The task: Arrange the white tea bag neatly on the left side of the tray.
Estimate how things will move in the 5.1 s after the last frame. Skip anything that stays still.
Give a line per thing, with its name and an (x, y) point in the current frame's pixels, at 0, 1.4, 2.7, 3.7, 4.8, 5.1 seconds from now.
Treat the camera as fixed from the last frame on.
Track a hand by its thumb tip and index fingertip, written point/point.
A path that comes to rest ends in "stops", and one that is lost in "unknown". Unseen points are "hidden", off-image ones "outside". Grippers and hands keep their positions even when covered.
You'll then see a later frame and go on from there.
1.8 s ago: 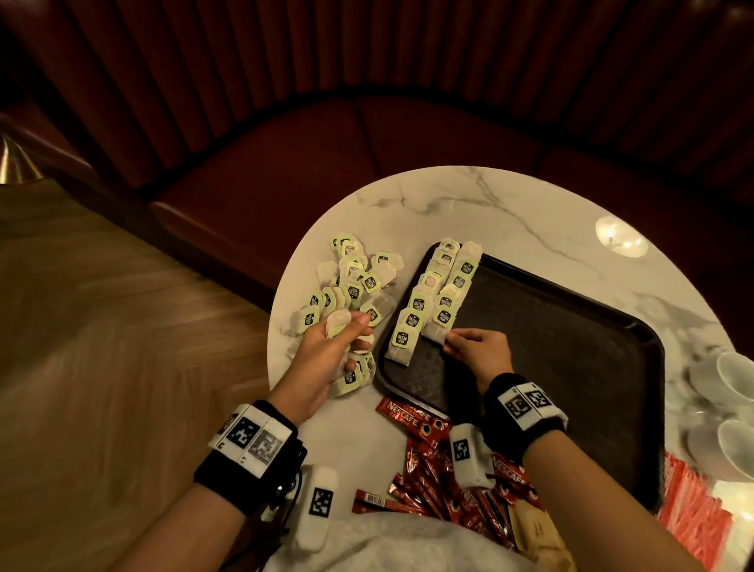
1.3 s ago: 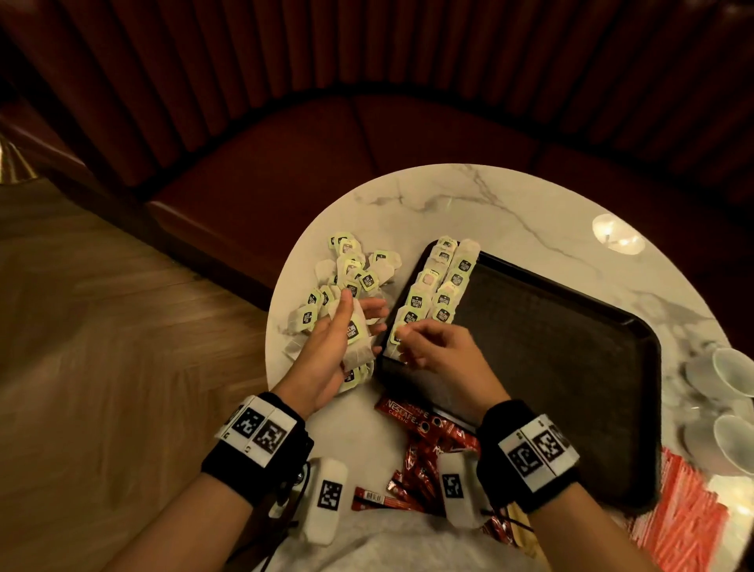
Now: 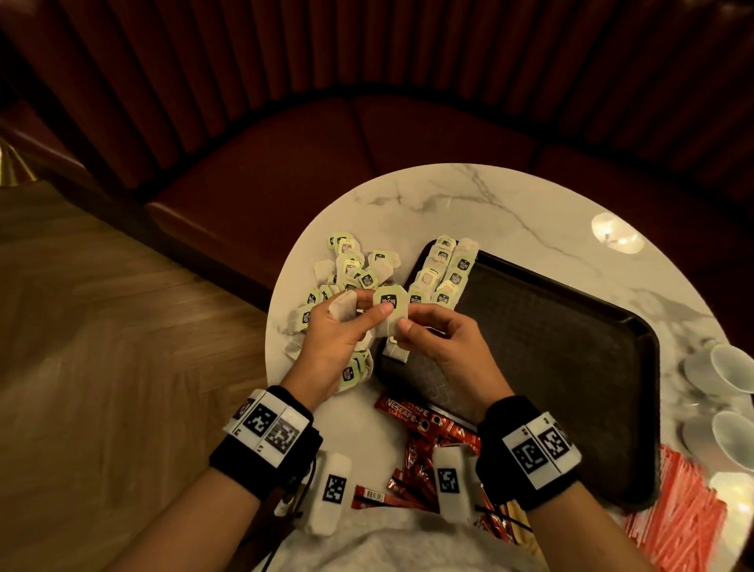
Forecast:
white tea bag with green tag: (390, 307) hidden (434, 348) stops
white tea bag with green tag: (343, 307) (361, 335) (366, 309) (403, 342) (396, 320) (415, 336)
left hand: (387, 307)/(387, 298) (360, 295)/(397, 325) (364, 304)/(369, 299) (402, 317)/(411, 328) (388, 295)/(401, 302) (413, 312)/(423, 314)
right hand: (404, 324)/(398, 313) (413, 334)/(404, 313) (409, 365)/(393, 370) (436, 305)/(433, 287) (431, 318)/(427, 304) (448, 280)/(449, 269)

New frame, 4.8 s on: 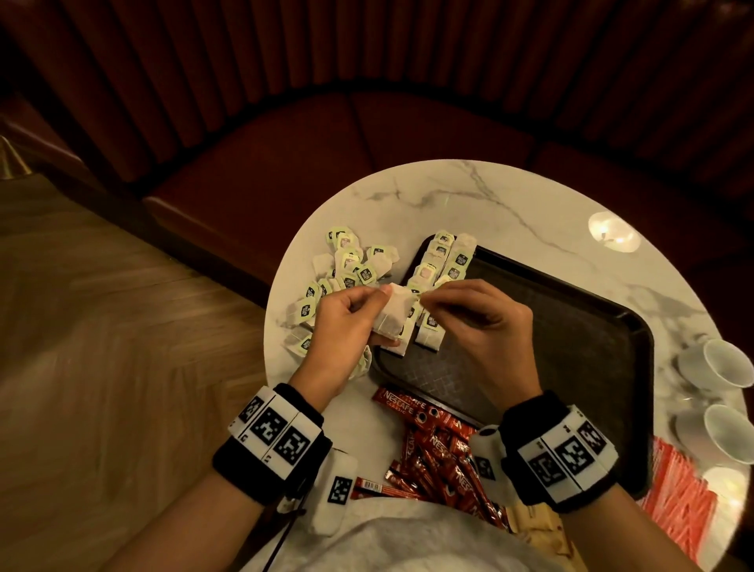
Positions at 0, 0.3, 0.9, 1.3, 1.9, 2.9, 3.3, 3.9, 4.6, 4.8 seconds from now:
white tea bag with green tag: (395, 311) (413, 328) (405, 309) (412, 313) (409, 309) (407, 305) (408, 305) (408, 308) (440, 322) (446, 340)
left hand: (386, 287)/(399, 294) (411, 304)/(421, 306) (395, 282)/(415, 296) (407, 295)/(422, 286) (399, 286)/(406, 283) (401, 281)/(388, 291) (401, 282)/(397, 290) (415, 288)/(398, 290) (399, 312)/(400, 305) (359, 312)/(364, 310)
right hand: (429, 309)/(425, 296) (447, 272)/(448, 262) (404, 325)/(406, 312) (433, 304)/(424, 290) (432, 306)/(424, 287) (428, 303)/(422, 281) (428, 302)/(422, 280) (424, 303)/(420, 278) (449, 335)/(446, 326) (453, 356)/(453, 350)

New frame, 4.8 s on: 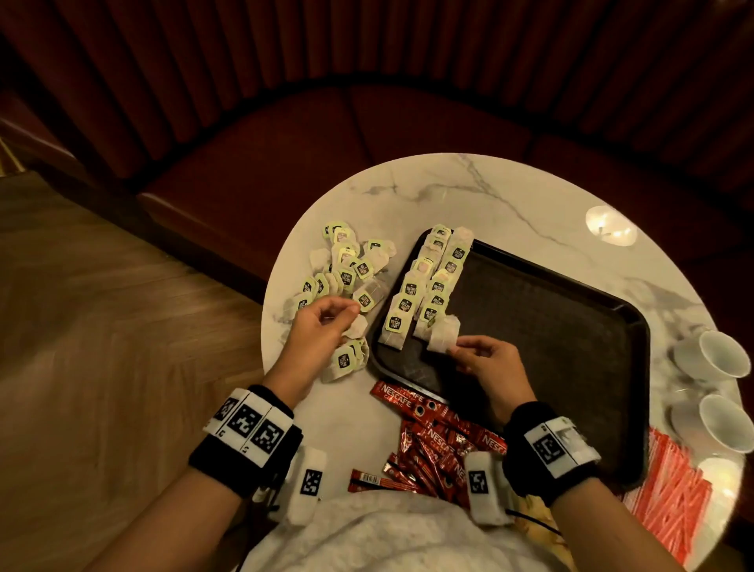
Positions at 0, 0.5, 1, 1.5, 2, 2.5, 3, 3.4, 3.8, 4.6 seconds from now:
white tea bag with green tag: (443, 334) (426, 332) stops
white tea bag with green tag: hidden hidden hidden hidden hidden hidden hidden (360, 330) (360, 319) (390, 307)
white tea bag with green tag: hidden hidden hidden hidden hidden hidden hidden (345, 332) (344, 312) (337, 319)
white tea bag with green tag: hidden hidden hidden hidden hidden hidden hidden (333, 333) (333, 314) hidden
left hand: (355, 306)/(360, 304) (346, 322)/(353, 321) (346, 325)/(355, 324) (325, 333)/(333, 324) (343, 358)/(337, 338) (349, 376)/(342, 341) (362, 378)/(361, 354) (363, 336)/(368, 326) (360, 305)/(374, 302) (372, 324)/(373, 312)
right hand: (450, 349)/(451, 343) (430, 351)/(438, 340) (431, 345)/(434, 337) (430, 316)/(428, 310) (345, 358)/(363, 355) (358, 363)/(366, 365) (356, 371)/(352, 359) (362, 349)/(364, 322) (366, 331)/(368, 319) (398, 329)/(394, 321)

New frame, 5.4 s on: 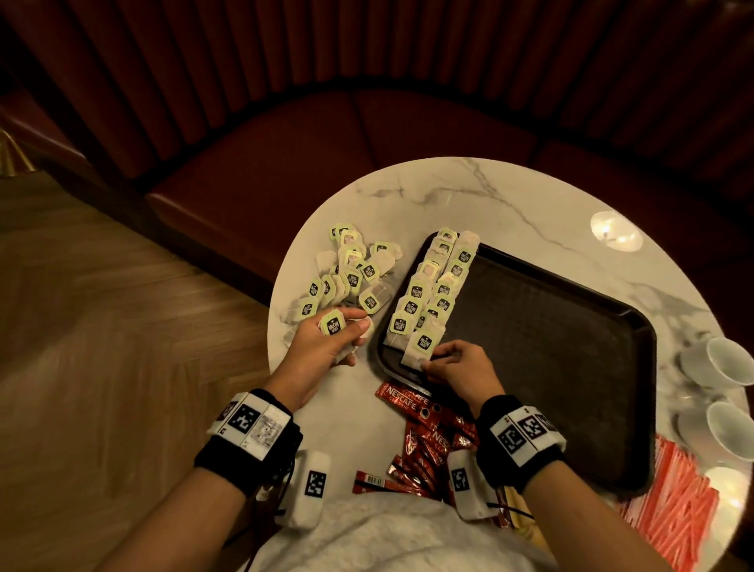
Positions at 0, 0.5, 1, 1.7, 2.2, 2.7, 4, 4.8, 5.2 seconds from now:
white tea bag with green tag: (333, 324) (333, 321) (334, 321) (377, 320) (491, 265) (488, 260) (487, 245) stops
white tea bag with green tag: hidden hidden (348, 340) (350, 323) (354, 334) (359, 333) (402, 299) (462, 278) (492, 272)
left hand: (364, 322)/(365, 314) (356, 313)/(360, 311) (354, 309)/(363, 312) (375, 316)/(381, 307) (359, 330)/(359, 321) (366, 330)/(364, 312) (403, 302)/(404, 287) (399, 322)/(399, 308) (391, 343)/(396, 323)
right hand: (421, 367)/(430, 357) (430, 359)/(436, 350) (435, 327)/(435, 323) (394, 333)/(393, 335) (491, 284)/(492, 279) (491, 267)/(491, 268) (416, 317)/(413, 314) (467, 297)/(463, 291) (492, 284)/(493, 282)

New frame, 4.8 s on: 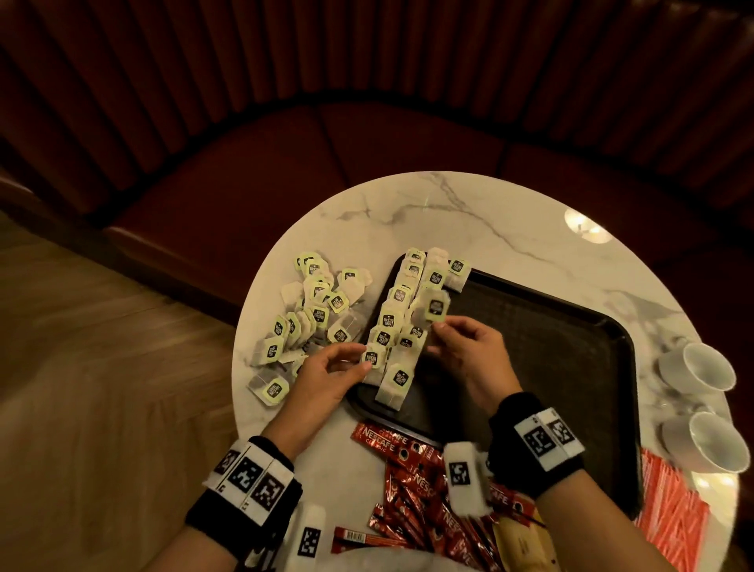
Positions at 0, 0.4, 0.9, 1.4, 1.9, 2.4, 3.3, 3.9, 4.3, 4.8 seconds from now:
white tea bag with green tag: (431, 308) (464, 291) (457, 286) (454, 287) stops
white tea bag with green tag: (270, 387) (270, 387) (270, 387) (270, 387) (278, 388) (287, 390) (303, 410) (320, 351) (331, 375) hidden
white tea bag with green tag: hidden (303, 370) (303, 370) (303, 370) (303, 370) (303, 370) (322, 367) (355, 358) (365, 392) (358, 357)
white tea bag with green tag: hidden (328, 357) (328, 357) (328, 357) (328, 357) (323, 358) (320, 351) (354, 331) (350, 363) (337, 340)
left hand: (368, 362)/(368, 346) (363, 383)/(367, 359) (365, 388)/(370, 364) (365, 389)/(369, 364) (277, 369)/(283, 353) (288, 399)/(265, 363) (300, 412)/(293, 390) (313, 368)/(335, 338) (343, 330)/(365, 349) (355, 355)/(372, 338)
right hand: (438, 327)/(433, 321) (466, 305)/(467, 302) (461, 288)/(463, 280) (459, 291)/(463, 283) (382, 340)/(372, 334) (308, 374)/(343, 340) (313, 373)/(321, 369) (356, 358)/(344, 343) (365, 393)/(342, 371) (370, 348)/(364, 312)

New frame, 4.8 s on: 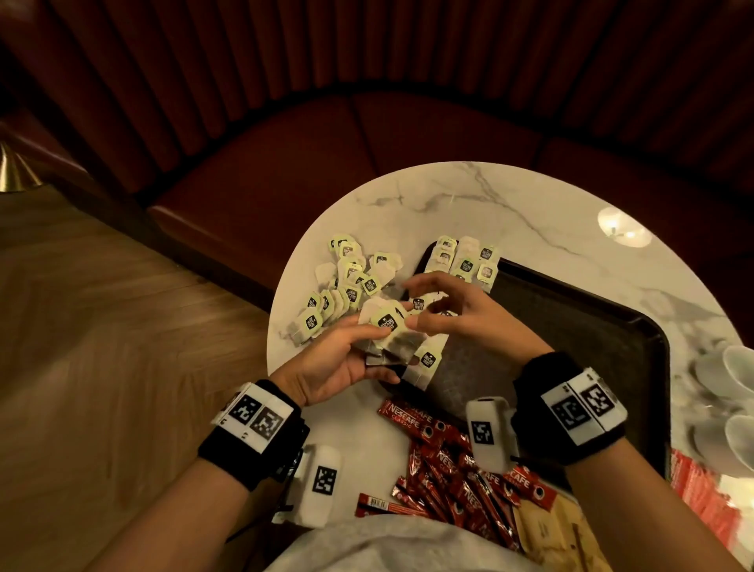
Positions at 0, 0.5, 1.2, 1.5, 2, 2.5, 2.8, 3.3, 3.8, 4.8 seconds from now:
white tea bag with green tag: hidden hidden (377, 349) (374, 345) (376, 343) (369, 341) (369, 347) (368, 345) (386, 322) (371, 309)
white tea bag with green tag: (395, 329) (391, 341) (414, 297) (419, 303) (422, 299) (473, 286) (490, 293) (481, 289) stops
white tea bag with green tag: (373, 314) (370, 316) (368, 317) (365, 313) (365, 312) (356, 314) (354, 318) (352, 317) (363, 303) (414, 291)
left hand: (391, 329)/(406, 315) (394, 333)/(400, 315) (400, 319)/(396, 306) (398, 321)/(396, 309) (401, 318)/(398, 302) (383, 311)/(384, 301) (382, 316)/(386, 311) (377, 315)/(383, 311) (376, 293)/(402, 300) (409, 312)/(409, 301)
right hand: (405, 323)/(400, 289) (407, 341)/(413, 305) (427, 312)/(427, 313) (420, 321)/(428, 296) (423, 322)/(422, 317) (479, 305)/(475, 297) (494, 306)/(493, 303) (489, 297)/(489, 299) (414, 325)/(408, 325) (422, 314)/(419, 312)

